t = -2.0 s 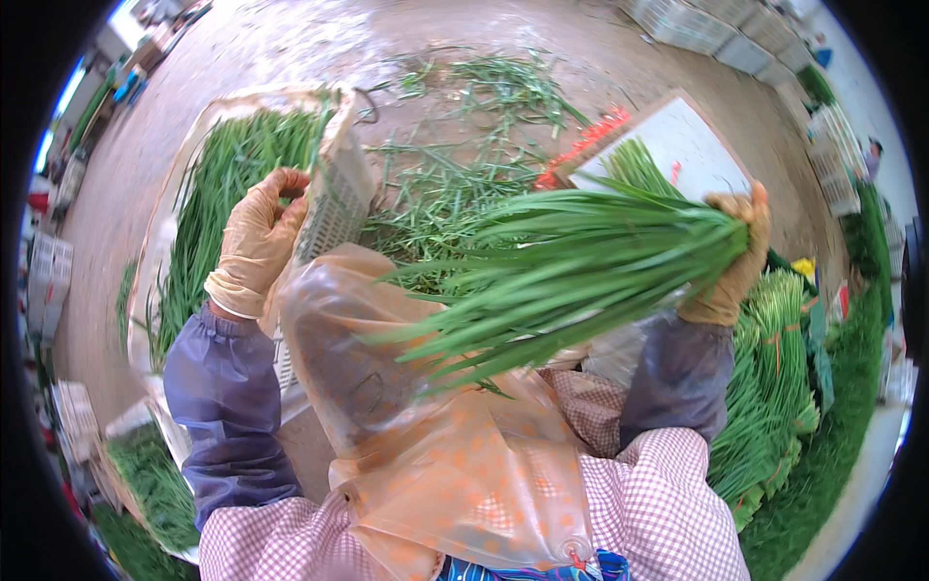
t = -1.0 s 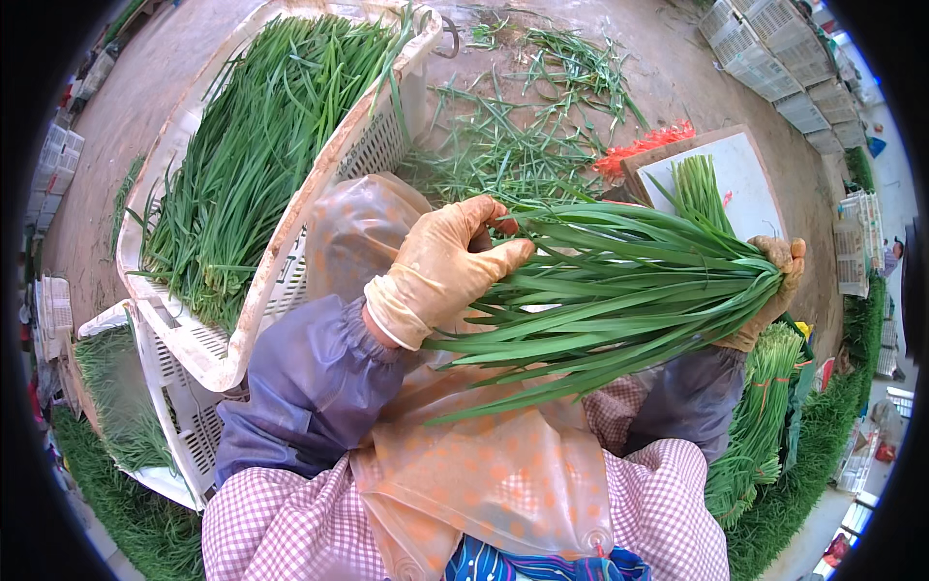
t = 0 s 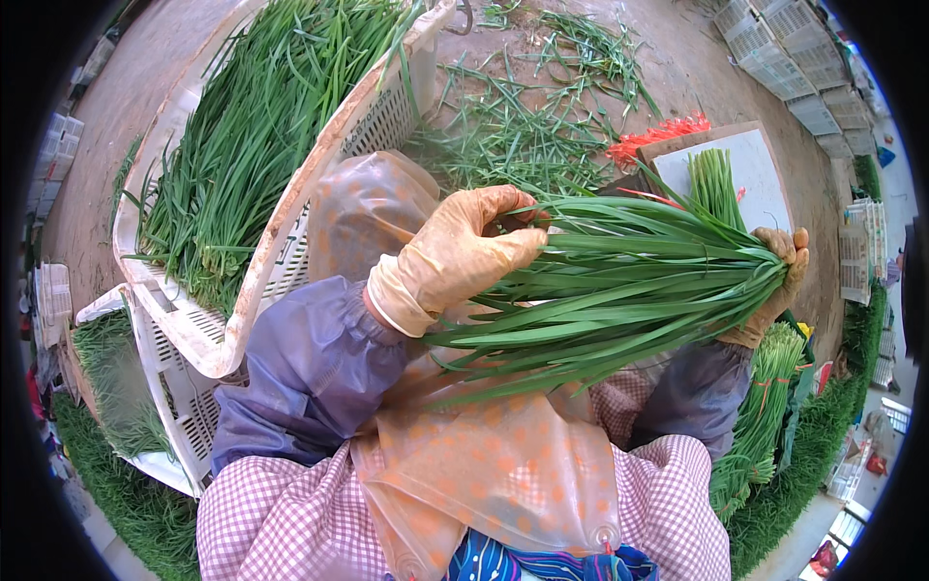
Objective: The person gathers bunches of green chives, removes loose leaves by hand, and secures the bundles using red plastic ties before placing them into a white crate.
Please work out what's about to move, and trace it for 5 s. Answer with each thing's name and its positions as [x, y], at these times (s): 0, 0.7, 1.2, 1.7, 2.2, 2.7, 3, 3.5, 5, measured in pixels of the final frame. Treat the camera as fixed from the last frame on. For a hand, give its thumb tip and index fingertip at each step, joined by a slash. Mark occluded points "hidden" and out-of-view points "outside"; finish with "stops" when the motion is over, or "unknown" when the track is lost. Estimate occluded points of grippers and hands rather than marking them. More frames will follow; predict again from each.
bunch of green chives: [631, 288] [636, 296] [627, 268] [651, 279] [608, 260] [650, 252] [642, 222] [739, 255] hidden
left hand: [547, 249]/[553, 229] [370, 113]/[372, 105] [483, 168]/[475, 109] [610, 241]/[642, 240] [413, 18]/[419, 10] [642, 294]/[685, 175] [649, 229]/[630, 135] [781, 276]/[749, 179] [141, 282]/[131, 268]
right hand: [807, 258]/[801, 236] [819, 272]/[813, 262] [781, 233]/[770, 213] [769, 225]/[757, 203] [763, 216]/[756, 205] [673, 179]/[686, 172] [675, 212]/[706, 145] [718, 307]/[718, 242] [316, 180]/[275, 148]

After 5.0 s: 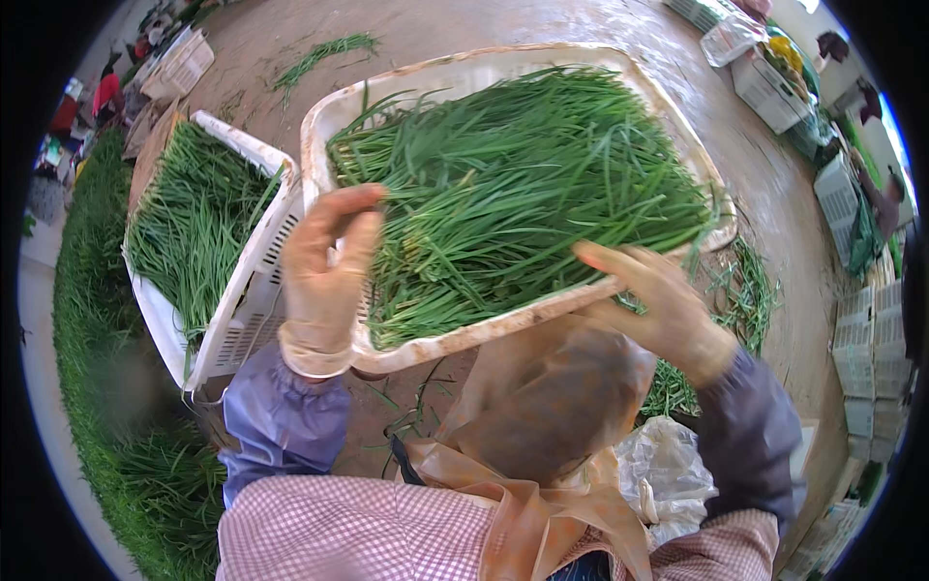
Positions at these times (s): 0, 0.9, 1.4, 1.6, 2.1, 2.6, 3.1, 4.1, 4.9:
bunch of green chives: hidden [490, 201] [525, 153] [538, 150] [507, 163] [474, 177] [552, 188] [761, 413] [656, 415]
left hand: [373, 220]/[375, 194] [339, 228]/[335, 194] [492, 215]/[437, 154] [423, 204]/[394, 185] [483, 204]/[481, 174] [509, 183]/[497, 158] [541, 261]/[521, 186] [697, 176]/[703, 72] [612, 194]/[615, 196]
right hand: [606, 314]/[592, 252] [499, 213]/[499, 175] [520, 186]/[530, 141] [526, 181]/[535, 142] [505, 194]/[518, 151] [527, 243]/[523, 160] [530, 168]/[541, 155] [857, 431]/[875, 375] [749, 371]/[746, 345]

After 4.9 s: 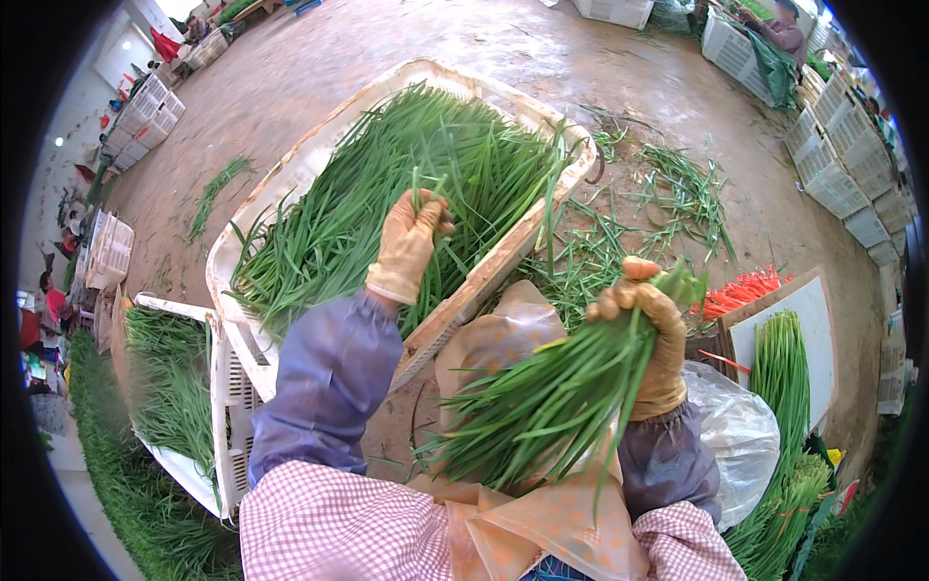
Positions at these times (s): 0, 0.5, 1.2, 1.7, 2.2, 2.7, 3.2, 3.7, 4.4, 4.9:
bunch of green chives: [559, 385] [545, 403] [611, 434] [611, 350] [525, 345] [496, 365] [493, 361] [501, 367] [508, 373] [508, 380]
left hand: [438, 203]/[444, 203] [536, 373]/[542, 342] [589, 481]/[615, 446] [563, 454]/[571, 428] [482, 426]/[478, 377] [447, 450]/[446, 436] [450, 444]/[447, 427] [451, 448]/[452, 429] [455, 455]/[464, 430] [461, 459]/[475, 425]
right hand: [648, 288]/[633, 263] [598, 326]/[607, 323] [681, 324]/[683, 301] [720, 319]/[669, 282] [560, 393]/[550, 362] [728, 283]/[716, 277] [588, 319]/[588, 308] [634, 326]/[614, 315] [673, 297]/[664, 297] [583, 352]/[582, 343]

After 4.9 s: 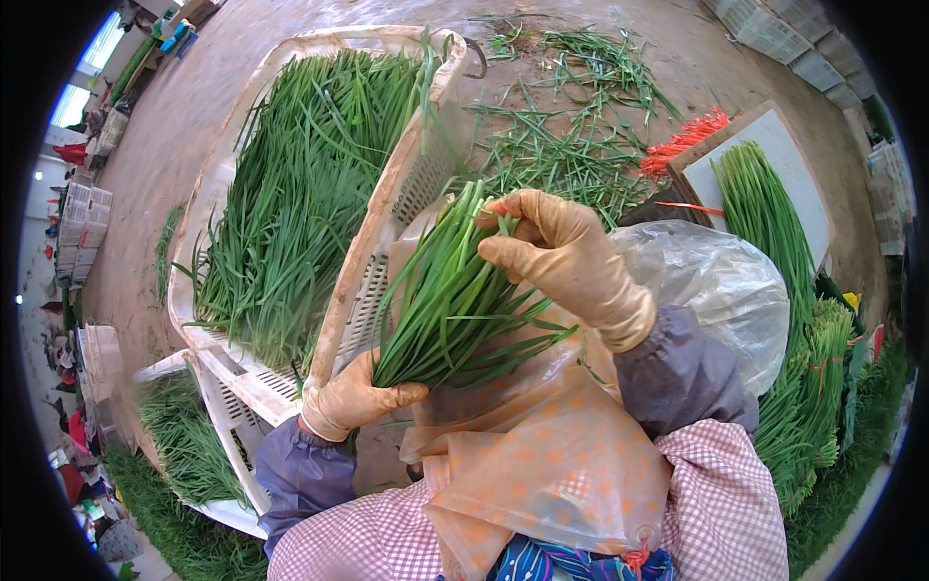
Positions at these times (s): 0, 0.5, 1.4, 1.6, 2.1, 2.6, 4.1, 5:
bunch of green chives: [450, 298] [468, 295] [474, 313] [472, 326] [470, 311] [443, 309] [544, 358] [550, 353]
left hand: [428, 395]/[435, 356] [434, 393]/[443, 344] [436, 402]/[437, 345] [434, 403]/[431, 347] [431, 407]/[428, 356] [424, 407]/[413, 361] [466, 417]/[458, 293] [572, 372]/[581, 311]
right hand: [496, 237]/[497, 229] [601, 139]/[591, 118] [599, 198]/[599, 166] [525, 260]/[510, 236] [641, 202]/[633, 189] [560, 300]/[546, 317] [636, 226]/[549, 228] [678, 277]/[636, 219]

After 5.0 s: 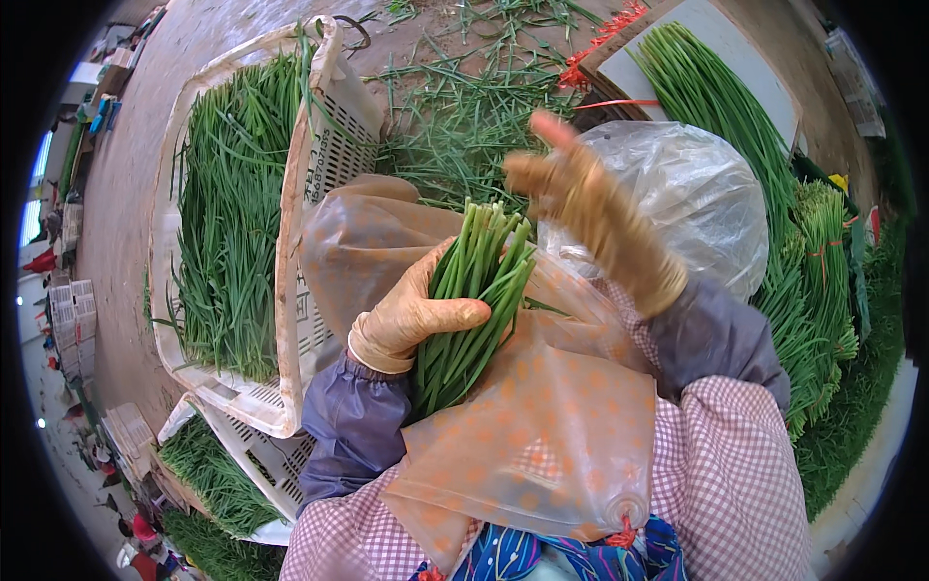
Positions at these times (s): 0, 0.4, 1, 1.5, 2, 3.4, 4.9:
bunch of green chives: [472, 298] [452, 324] [471, 300] [465, 296] [460, 300] [446, 313] [518, 109]
left hand: [492, 314]/[503, 244] [487, 302]/[504, 260] [510, 313]/[495, 239] [488, 293]/[471, 235] [487, 292]/[466, 233] [442, 279]/[466, 244] [557, 95]/[503, 29]
right hand: [590, 177]/[540, 129] [463, 209]/[435, 189] [518, 178]/[508, 164] [514, 145]/[528, 145] [469, 234]/[477, 229] [583, 100]/[521, 79] [534, 188]/[605, 30]

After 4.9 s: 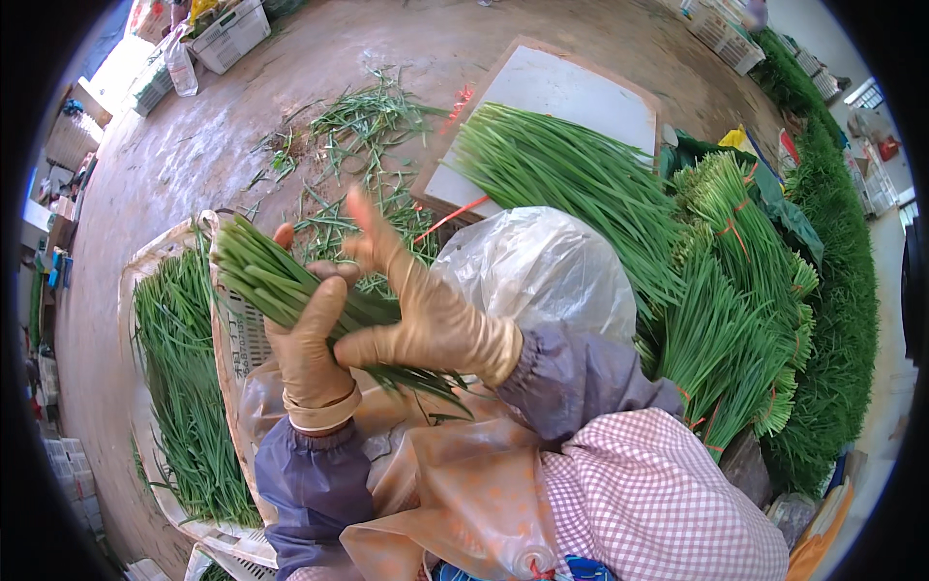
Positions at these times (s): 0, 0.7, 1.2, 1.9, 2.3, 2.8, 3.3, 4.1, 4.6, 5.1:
bunch of green chives: [319, 302] [551, 142] [573, 161] [542, 174] [536, 175] [545, 185] [519, 173] hidden hidden hidden
pile of trimmed chives: [573, 182] [573, 182] [573, 182] [518, 135] [515, 127] [524, 134] [486, 133] hidden hidden hidden
red plastic tie: [453, 218] [463, 210] [471, 204] [414, 235] [410, 238] hidden hidden hidden hidden hidden
left hand: [336, 283]/[294, 234] [480, 204]/[453, 204] [486, 168]/[475, 191] [483, 164]/[484, 178] [467, 163]/[466, 172] [523, 155]/[527, 130] [484, 144]/[485, 112] [270, 547]/[251, 544] [277, 551]/[255, 564] [280, 551]/[257, 563]
right hand: [338, 368]/[350, 205] [554, 173]/[562, 123] [563, 109]/[571, 106] [544, 152]/[555, 132] [544, 155]/[547, 136] [550, 149]/[546, 139] [526, 198]/[531, 127] outside [247, 474]/[203, 477] [254, 460]/[227, 475]

